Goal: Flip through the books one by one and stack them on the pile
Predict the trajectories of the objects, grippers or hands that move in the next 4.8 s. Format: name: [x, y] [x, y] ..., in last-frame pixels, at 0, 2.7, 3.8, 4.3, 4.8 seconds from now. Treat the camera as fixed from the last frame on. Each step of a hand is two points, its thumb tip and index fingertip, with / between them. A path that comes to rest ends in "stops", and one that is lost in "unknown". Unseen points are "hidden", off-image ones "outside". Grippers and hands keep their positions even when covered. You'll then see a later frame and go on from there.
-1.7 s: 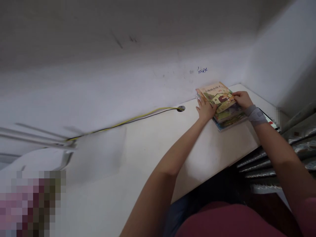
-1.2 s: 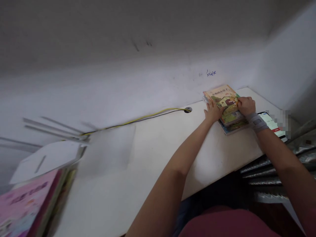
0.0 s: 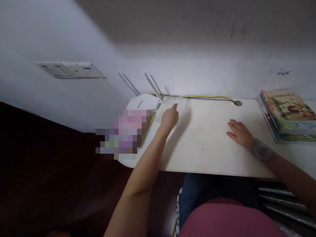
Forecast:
pink picture book: [124, 130] [173, 105] hidden hidden hidden
clear plastic book cover: [173, 113] [210, 133] [215, 131] stops
left hand: [176, 112]/[177, 106] [167, 118]/[158, 116] [225, 148]/[222, 132] [221, 142]/[222, 132] [192, 138]/[194, 131]
right hand: [228, 132]/[228, 124] [236, 152]/[235, 133] unknown

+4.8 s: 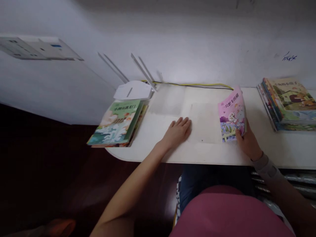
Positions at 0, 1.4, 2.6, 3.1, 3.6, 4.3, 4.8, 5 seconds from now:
pink picture book: hidden [202, 122] [203, 116] [217, 121] [214, 121] stops
clear plastic book cover: [212, 122] [212, 122] [212, 122] [212, 122] [223, 121] stops
left hand: [190, 129]/[191, 121] [182, 129]/[187, 122] [175, 122]/[171, 114] [240, 124]/[235, 102] [244, 141]/[241, 126] unknown

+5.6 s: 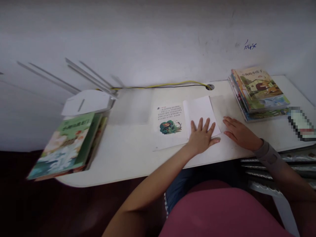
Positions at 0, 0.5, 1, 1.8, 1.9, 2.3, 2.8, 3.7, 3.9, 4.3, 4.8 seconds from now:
left hand: [219, 141]/[214, 124] [220, 142]/[215, 124] [223, 144]/[217, 127] [223, 146]/[217, 128] [223, 146]/[217, 127] [213, 137]/[208, 120] [214, 137]/[210, 120] [214, 135]/[211, 119] [213, 135]/[211, 119] [213, 135]/[210, 119] [210, 137]/[207, 120]
right hand: [224, 133]/[220, 122] [219, 132]/[221, 114] [219, 131]/[221, 114] [220, 132]/[220, 115] [219, 132]/[220, 115] [220, 131]/[220, 114] [220, 131]/[220, 114] [256, 125]/[255, 114] [296, 129]/[301, 124] [283, 128]/[280, 122] [217, 129]/[217, 112]

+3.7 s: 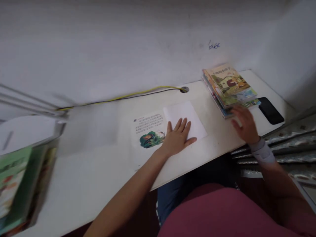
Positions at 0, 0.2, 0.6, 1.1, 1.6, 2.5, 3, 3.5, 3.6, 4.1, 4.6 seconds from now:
pink picture book: [167, 130] [167, 131] [167, 130] [168, 130] [168, 130] [173, 128] [175, 127] stops
right hand: [233, 120]/[230, 109] [267, 116]/[271, 110] [256, 117]/[253, 113] [199, 131]/[196, 114] [199, 133]/[196, 114] [199, 134]/[196, 114] [200, 134]/[196, 114] [200, 134]/[195, 114] [200, 134]/[195, 114] [182, 141]/[178, 124] [172, 148]/[168, 128]

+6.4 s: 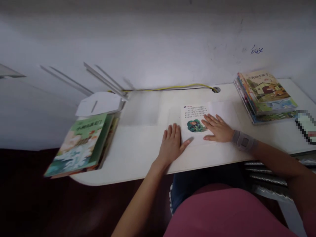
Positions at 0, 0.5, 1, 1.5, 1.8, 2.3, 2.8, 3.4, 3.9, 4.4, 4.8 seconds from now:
pink picture book: [208, 122] [210, 122] [202, 119] [211, 121] [212, 121] [219, 121] [220, 120] [218, 121] [220, 121] [220, 123] [220, 124]
clear plastic book cover: [204, 123] [206, 123] [206, 123] [206, 123] [206, 123] [195, 124] [194, 124] [193, 124] [194, 123] [194, 124] [193, 127]
left hand: [189, 140]/[179, 126] [182, 131]/[182, 126] [184, 110]/[193, 115] [204, 132]/[199, 120] [191, 135]/[186, 124] [198, 139]/[191, 125] [197, 142]/[187, 127] [203, 140]/[192, 125] [204, 140]/[193, 126] [204, 141]/[193, 127] [201, 120]/[195, 110]
right hand: [204, 138]/[202, 121] [209, 139]/[207, 131] [213, 130]/[207, 122] [237, 121]/[232, 117] [224, 124]/[220, 112] [201, 130]/[198, 123] [203, 129]/[199, 121] [201, 128]/[196, 122] [206, 112]/[205, 99] [204, 114]/[205, 103] [205, 116]/[206, 105]

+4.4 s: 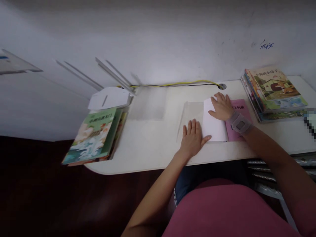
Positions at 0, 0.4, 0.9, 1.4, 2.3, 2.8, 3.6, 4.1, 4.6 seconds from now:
clear plastic book cover: [199, 120] [198, 124] [199, 124] [199, 126] [197, 126] [197, 125] [200, 126] [202, 126] [203, 127]
left hand: [209, 137]/[198, 123] [207, 116]/[200, 106] [207, 116]/[199, 106] stops
right hand: [209, 111]/[210, 100] [210, 112]/[211, 102] [211, 114]/[212, 105] [210, 114]/[213, 106] [208, 120]/[211, 105] [208, 127]/[210, 110] [212, 127]/[215, 110] [208, 128]/[211, 110] [206, 129]/[211, 111]

